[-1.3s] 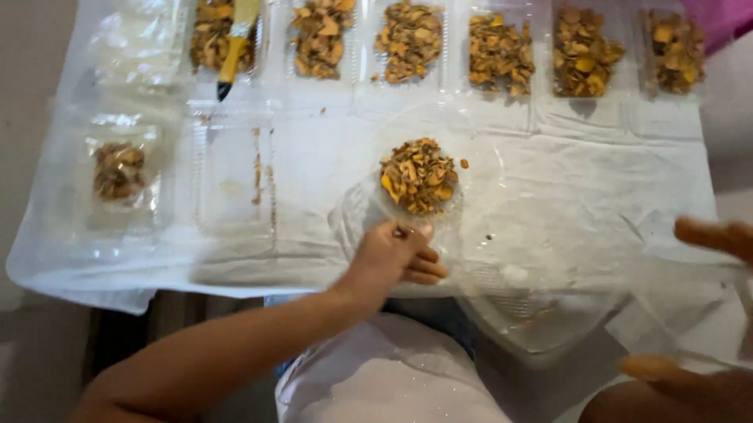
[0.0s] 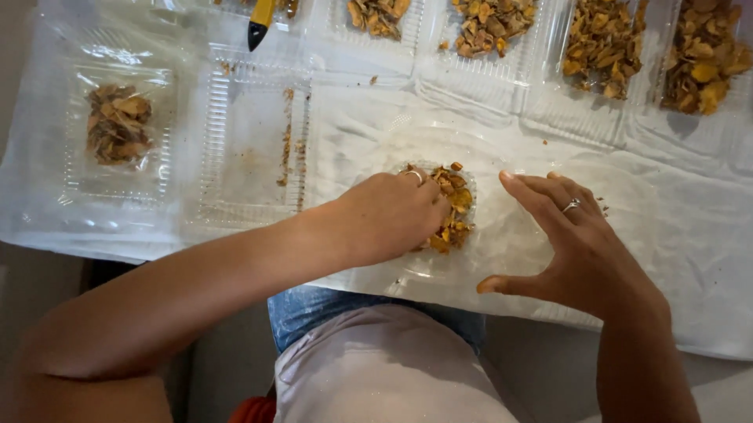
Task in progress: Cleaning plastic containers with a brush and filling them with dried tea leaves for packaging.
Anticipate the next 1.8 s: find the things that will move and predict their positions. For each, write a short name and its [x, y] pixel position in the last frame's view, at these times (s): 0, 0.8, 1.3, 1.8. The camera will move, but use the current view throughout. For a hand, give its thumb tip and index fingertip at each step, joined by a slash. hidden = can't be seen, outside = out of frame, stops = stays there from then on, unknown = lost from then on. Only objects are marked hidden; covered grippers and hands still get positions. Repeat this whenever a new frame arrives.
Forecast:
handful of dried tea leaves: hidden [459, 217] [487, 217] [544, 232]
left hand: [412, 215]/[423, 213] [444, 241]/[459, 210] [494, 240]/[505, 201] [538, 222]/[555, 189]
right hand: [487, 292]/[507, 182] [473, 287]/[507, 176] [473, 270]/[525, 168] [506, 288]/[576, 178]

